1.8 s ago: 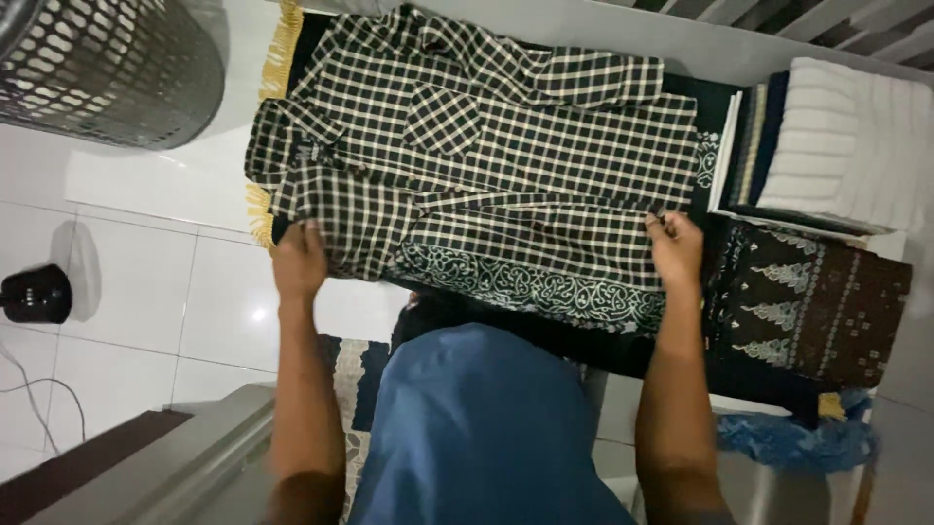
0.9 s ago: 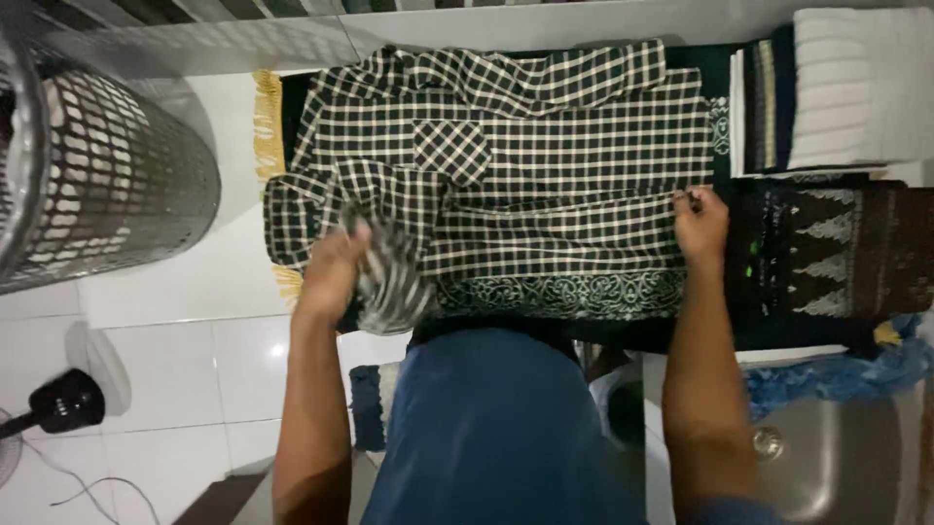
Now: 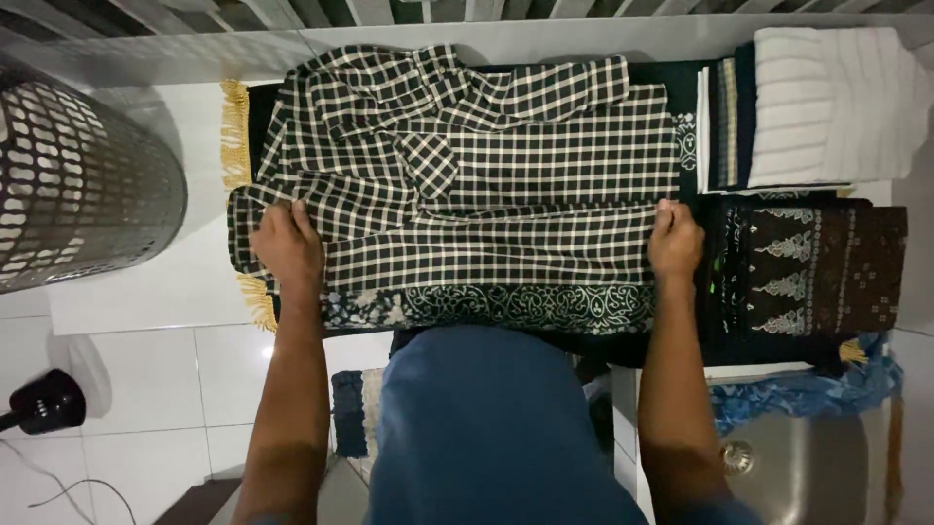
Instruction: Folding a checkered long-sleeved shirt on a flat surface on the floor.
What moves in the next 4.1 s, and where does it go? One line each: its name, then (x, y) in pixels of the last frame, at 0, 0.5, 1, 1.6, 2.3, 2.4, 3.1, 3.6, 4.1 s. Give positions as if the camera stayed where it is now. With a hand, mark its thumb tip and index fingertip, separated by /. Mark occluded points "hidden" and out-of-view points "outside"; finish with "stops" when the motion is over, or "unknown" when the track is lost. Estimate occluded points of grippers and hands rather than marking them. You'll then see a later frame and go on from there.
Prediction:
black and cream checkered shirt: (452, 175) (456, 177) (460, 175) (472, 166) (475, 172) (479, 173) (480, 169) (456, 176) (454, 179)
left hand: (298, 202)/(290, 207) (456, 268)/(439, 234) (483, 265)/(484, 221) (512, 200)/(520, 188) (569, 196)/(573, 187) (560, 198)/(572, 186) (497, 252)/(491, 211) (303, 263)/(281, 229) (323, 205)/(299, 204)
right hand: (661, 203)/(664, 208) (605, 211)/(611, 204) (530, 239)/(528, 227) (546, 265)/(611, 234) (551, 261)/(616, 238) (555, 253)/(600, 227) (541, 236)/(547, 209) (594, 236)/(621, 203) (632, 219)/(645, 210)

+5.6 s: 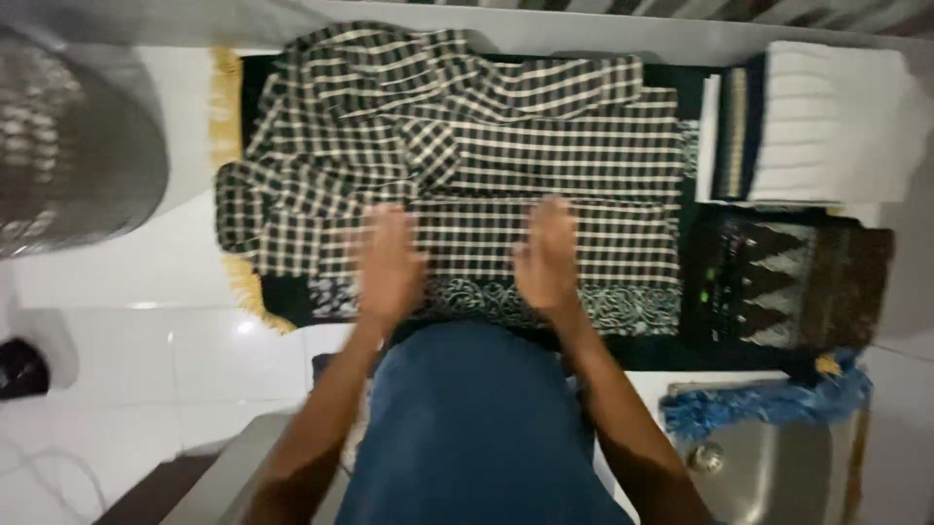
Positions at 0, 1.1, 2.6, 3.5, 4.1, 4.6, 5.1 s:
black and cream checkered shirt: (452, 163) (432, 164) (445, 173) (433, 167) (422, 169) (398, 176) (425, 176)
left hand: (411, 252)/(399, 215) (256, 270)/(234, 271) (357, 238)/(321, 203) (303, 234)/(247, 210) (320, 249)/(260, 215) (332, 205)/(372, 198) (292, 217)/(351, 204)
right hand: (519, 243)/(537, 208) (574, 225)/(610, 195) (598, 225)/(632, 196) (543, 198)/(556, 168) (435, 56)/(462, 28) outside (709, 232)/(697, 225)

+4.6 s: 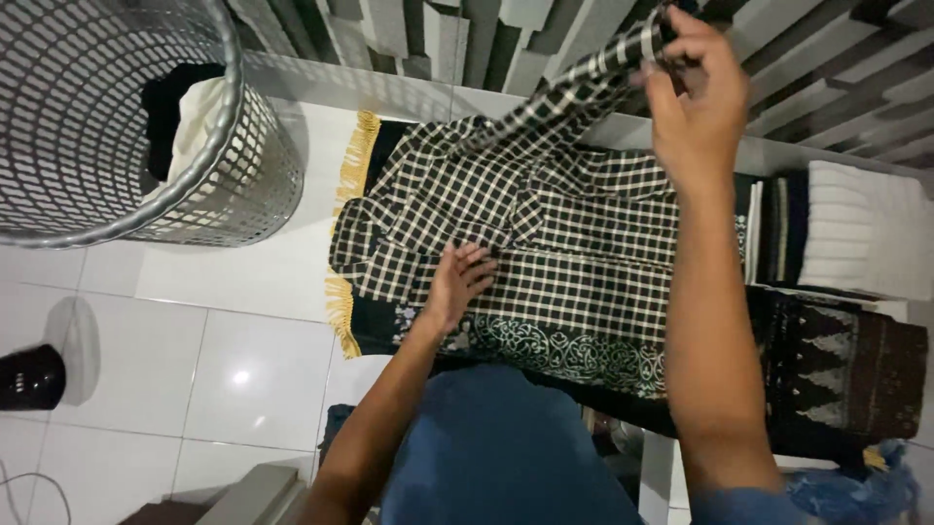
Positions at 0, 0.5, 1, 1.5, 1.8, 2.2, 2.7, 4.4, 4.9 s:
black and cream checkered shirt: (533, 226) (540, 233) (524, 231) (526, 231) (522, 228) (525, 226) (528, 221) (520, 219) (508, 221)
left hand: (452, 245)/(477, 246) (408, 252)/(449, 250) (406, 265)/(414, 270) (399, 280)/(397, 284) (401, 279)/(400, 282) (390, 284)/(383, 287) (534, 281)/(528, 241) unknown
right hand: (651, 66)/(667, 53) (806, 308)/(795, 301) (720, 294)/(747, 282) (742, 295)/(764, 278) (728, 293)/(739, 278) (730, 291)/(739, 272) (555, 295)/(579, 264) (468, 257)/(473, 224) (381, 264)/(374, 227)

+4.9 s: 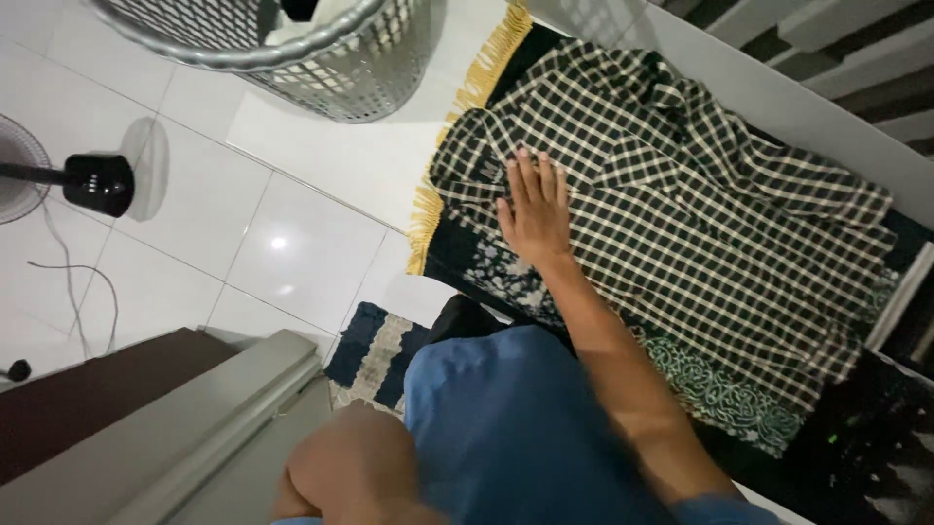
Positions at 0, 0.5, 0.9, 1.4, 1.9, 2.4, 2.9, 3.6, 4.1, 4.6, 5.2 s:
black and cream checkered shirt: (657, 204) (660, 210) (655, 208) (651, 215) (676, 216) (660, 225) (681, 231) (716, 238) (704, 233) (662, 254) (634, 258)
right hand: (501, 200)/(510, 160) (507, 204)/(524, 167) (503, 205)/(538, 164) (587, 231)/(611, 198) (645, 258)/(639, 235) (737, 342)/(780, 330) (753, 327)/(804, 317) (871, 234)/(897, 222) (870, 239)/(892, 217) (826, 309)/(839, 304) (835, 311)/(847, 305)

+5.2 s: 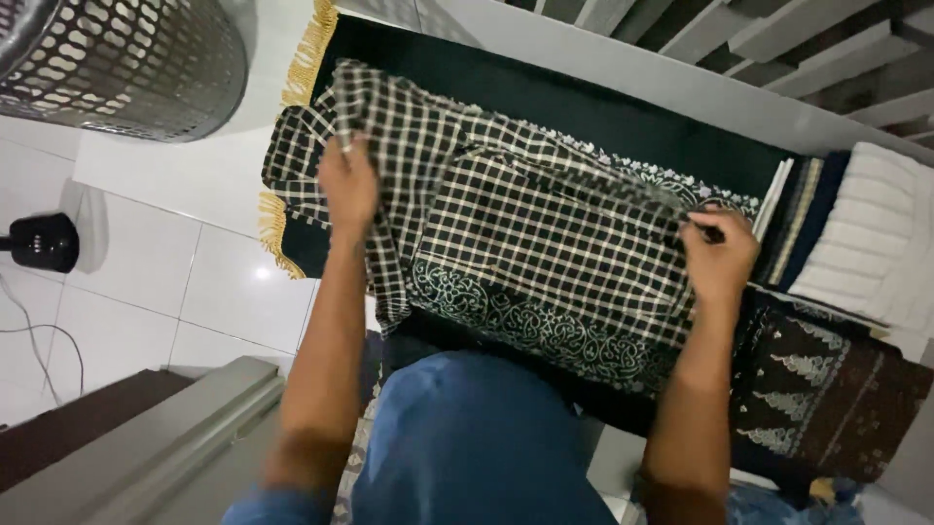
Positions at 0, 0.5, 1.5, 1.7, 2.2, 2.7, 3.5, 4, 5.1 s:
left hand: (356, 143)/(342, 141) (328, 226)/(329, 248) (337, 112)/(312, 114) (330, 104)/(318, 118) (344, 113)/(329, 90) (337, 140)/(315, 121) (456, 201)/(451, 143) (490, 207)/(489, 157) (374, 202)/(355, 159)
right hand: (688, 226)/(696, 218) (662, 278)/(663, 274) (678, 275)/(716, 275) (681, 279)/(717, 276) (717, 259)/(756, 248) (706, 267)/(737, 256) (591, 234)/(634, 216) (564, 218)/(593, 190) (498, 201)/(522, 166)

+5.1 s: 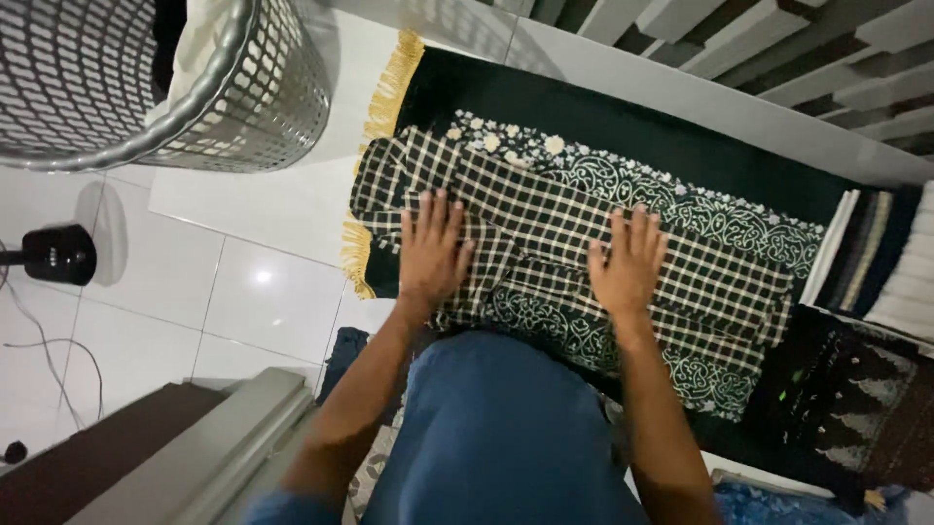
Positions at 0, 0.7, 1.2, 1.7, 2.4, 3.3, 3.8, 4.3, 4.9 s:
black and cream checkered shirt: (562, 241) (548, 238) (556, 237) (563, 242) (569, 254) (600, 272) (612, 274) stops
left hand: (472, 242)/(455, 200) (370, 237)/(362, 233) (418, 167)/(392, 157) (400, 149)/(399, 122) (423, 146)/(431, 130) (612, 249)/(605, 204) (625, 266)/(628, 218) (570, 294)/(608, 262) (538, 281)/(589, 261)
right hand: (592, 243)/(617, 210) (599, 242)/(624, 210) (600, 242)/(626, 211) (602, 245)/(628, 215) (598, 244)/(626, 216) (685, 281)/(720, 254) (734, 301)/(775, 282) (768, 365)/(770, 339) (775, 372)/(777, 354)

